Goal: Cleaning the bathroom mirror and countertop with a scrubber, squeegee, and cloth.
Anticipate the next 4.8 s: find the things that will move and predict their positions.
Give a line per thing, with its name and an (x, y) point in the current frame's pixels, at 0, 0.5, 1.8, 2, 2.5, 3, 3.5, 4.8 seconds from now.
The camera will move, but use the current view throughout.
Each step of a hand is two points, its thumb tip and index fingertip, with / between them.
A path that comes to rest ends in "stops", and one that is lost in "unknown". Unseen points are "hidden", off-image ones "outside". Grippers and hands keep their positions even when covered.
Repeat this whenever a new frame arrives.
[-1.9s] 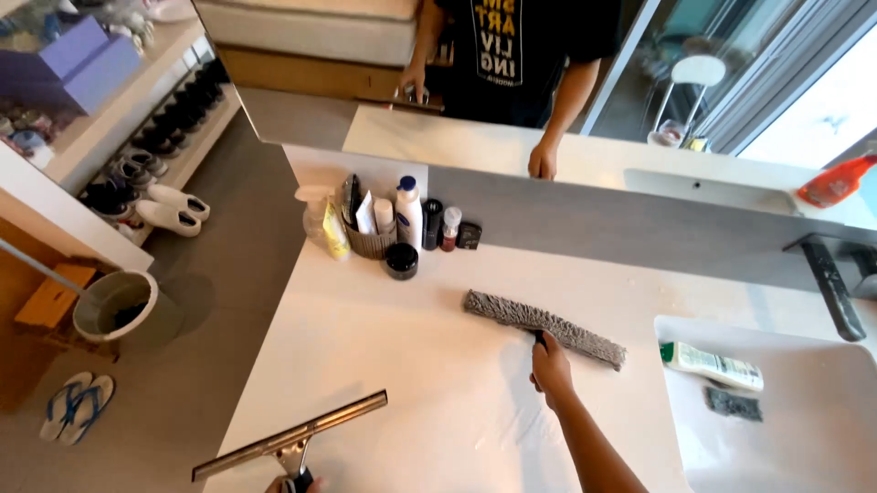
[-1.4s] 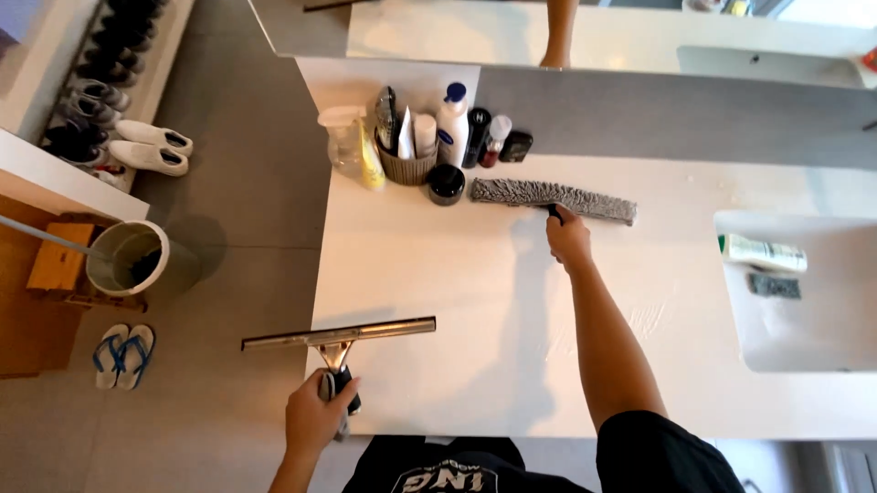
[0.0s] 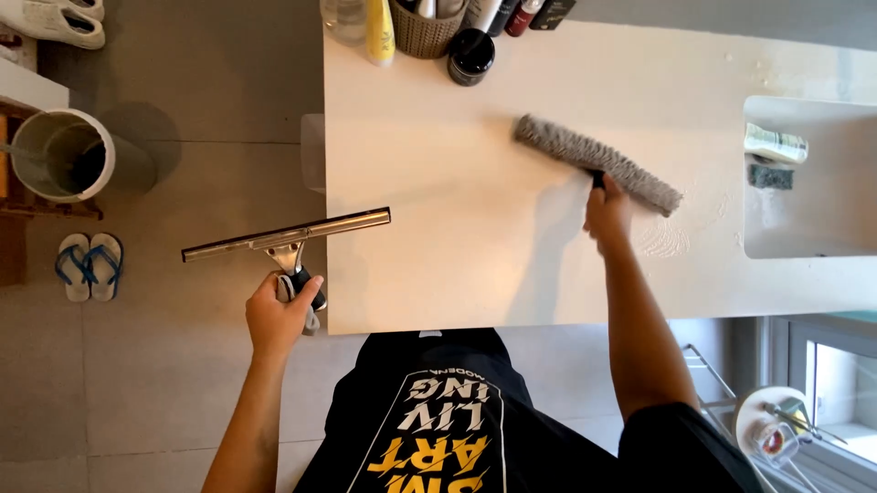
metal squeegee with grey cloth: (286, 251) (306, 234) (248, 197) (267, 195) (315, 168) (411, 190) (391, 208) (482, 189)
grey fluffy T-bar scrubber: (599, 162) (516, 208) (581, 250) (520, 212) (593, 269) (674, 206) (688, 91) (873, 300)
left hand: (316, 276)/(301, 282) (334, 265)/(318, 270) (266, 235)/(249, 240) (278, 236)/(260, 239) (339, 205)/(320, 210) (436, 223)/(415, 228) (419, 241)/(402, 244) (496, 226)/(481, 219)
right hand: (597, 191)/(598, 173) (531, 255)/(530, 224) (561, 283)/(574, 262) (500, 239)/(505, 231) (580, 284)/(591, 276) (685, 249)/(685, 220) (714, 124)/(700, 102) (857, 307)/(863, 300)

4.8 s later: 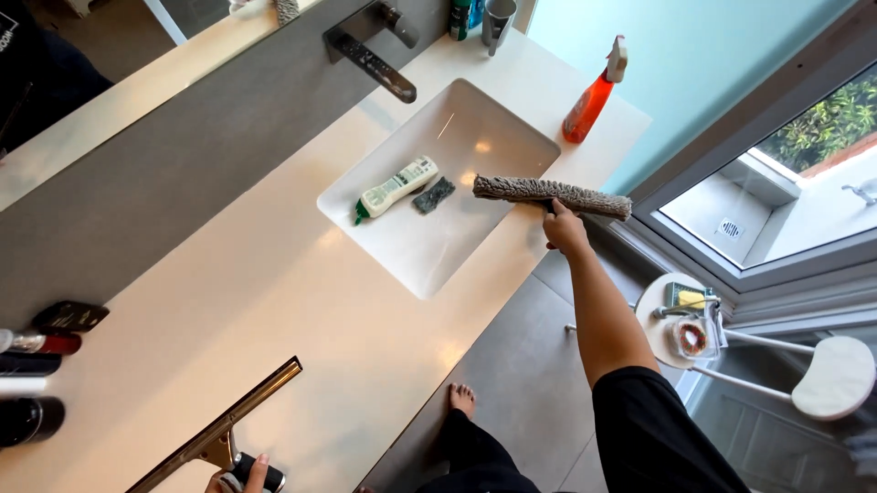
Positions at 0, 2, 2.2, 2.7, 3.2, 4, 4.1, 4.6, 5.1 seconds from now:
metal squeegee with grey cloth: (221, 446) (323, 351) (341, 363) (363, 385) (354, 438) (370, 378) (367, 389) outside outside
grey fluffy T-bar scrubber: (552, 196) (433, 94) (397, 84) (287, 185) (440, 273) (496, 186) (486, 166) (434, 168) (434, 168)
blue-green scouring pad: (433, 196) (433, 196) (433, 196) (433, 196) (433, 196) (433, 196) (433, 196) (433, 196) (383, 199)
left hand: (266, 453)/(253, 459) (360, 344)/(354, 356) (379, 351)/(376, 367) (399, 361)/(398, 381) (388, 416)/(386, 435) (408, 379)/(405, 391) (404, 385)/(404, 396) (415, 477)/outside (422, 461)/(431, 470)
right hand: (547, 213)/(553, 198) (455, 110)/(441, 105) (414, 99)/(400, 88) (302, 201)/(286, 189) (486, 280)/(451, 273) (518, 211)/(506, 190) (502, 187)/(490, 172) (440, 181)/(439, 176) (386, 203)/(379, 201)

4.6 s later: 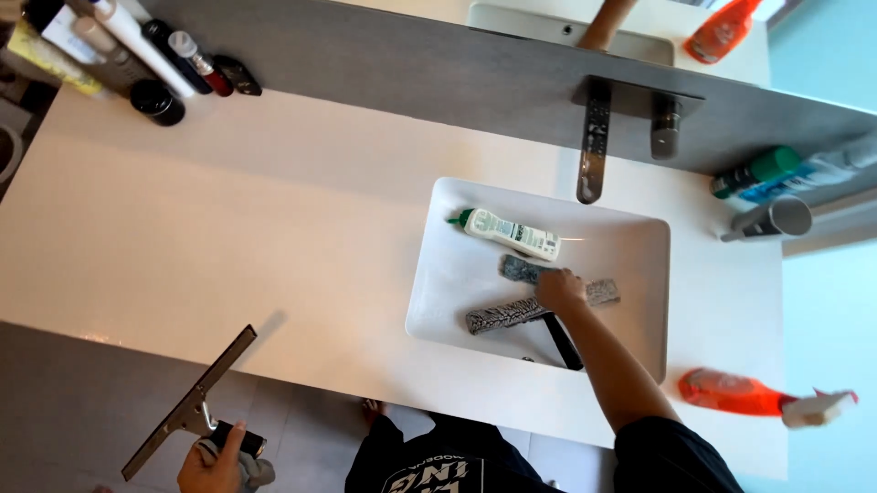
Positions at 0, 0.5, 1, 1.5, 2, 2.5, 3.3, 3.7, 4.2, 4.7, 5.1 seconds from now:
metal squeegee with grey cloth: (199, 415) (215, 425) (179, 387) (141, 346) (141, 316) (108, 280) (70, 273) (41, 260) (17, 246) (26, 241) (8, 241)
blue-green scouring pad: (523, 271) (481, 246) (332, 230) (288, 204) (325, 157) (388, 101) (276, 60) (205, 66) (327, 141) (273, 195) (92, 222)
left hand: (238, 423)/(226, 431) (254, 422)/(252, 434) (216, 392)/(215, 401) (165, 363)/(158, 374) (164, 334)/(155, 341) (139, 295)/(126, 304) (98, 285)/(89, 290) (63, 274)/(56, 284) (36, 262)/(33, 270) (42, 262)/(37, 268) (28, 262)/(22, 267)
right hand: (540, 289)/(546, 284) (489, 248)/(488, 240) (337, 278)/(347, 240) (302, 241)/(326, 204) (332, 191)/(360, 160) (396, 136)/(431, 114) (312, 104)/(321, 82) (266, 115)/(274, 91) (367, 164)/(407, 153) (318, 236)/(354, 213) (142, 294)/(166, 252)

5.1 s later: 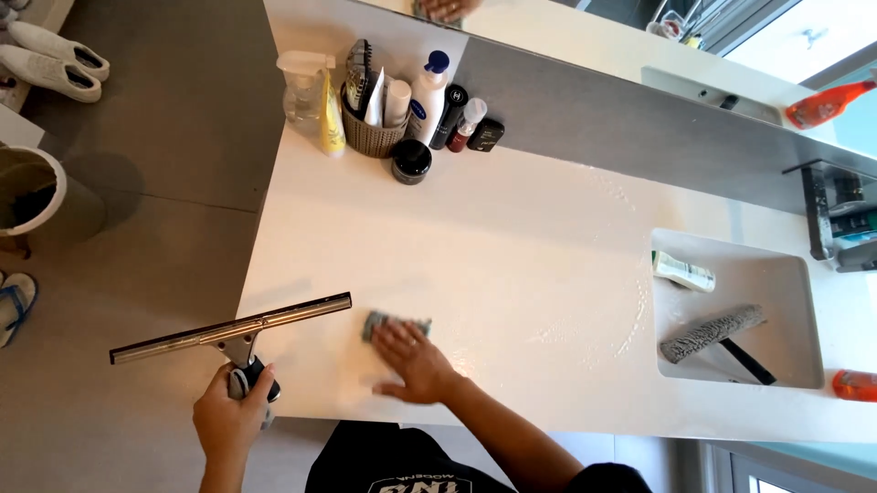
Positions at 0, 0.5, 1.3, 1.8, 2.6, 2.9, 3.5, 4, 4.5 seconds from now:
metal squeegee with grey cloth: (237, 345) (226, 338) (153, 285) (148, 290) (213, 251) (231, 258) (227, 262) (246, 271) (277, 255)
blue-green scouring pad: (396, 327) (513, 252) (427, 251) (331, 258) (475, 281) (343, 248) (427, 253) (542, 332) (470, 349)
left hand: (272, 368)/(252, 371) (257, 361)/(240, 370) (168, 314)/(152, 319) (159, 321)/(146, 324) (216, 290)/(201, 275) (231, 297)/(212, 288) (239, 302)/(220, 290) (257, 312)/(239, 294) (284, 291)/(277, 269)
right hand: (381, 383)/(383, 332) (474, 256)/(505, 237) (388, 263)/(423, 241) (297, 294)/(319, 253) (438, 262)/(471, 264) (286, 259)/(325, 238) (378, 251)/(420, 241) (505, 309)/(535, 313) (419, 352)/(458, 332)

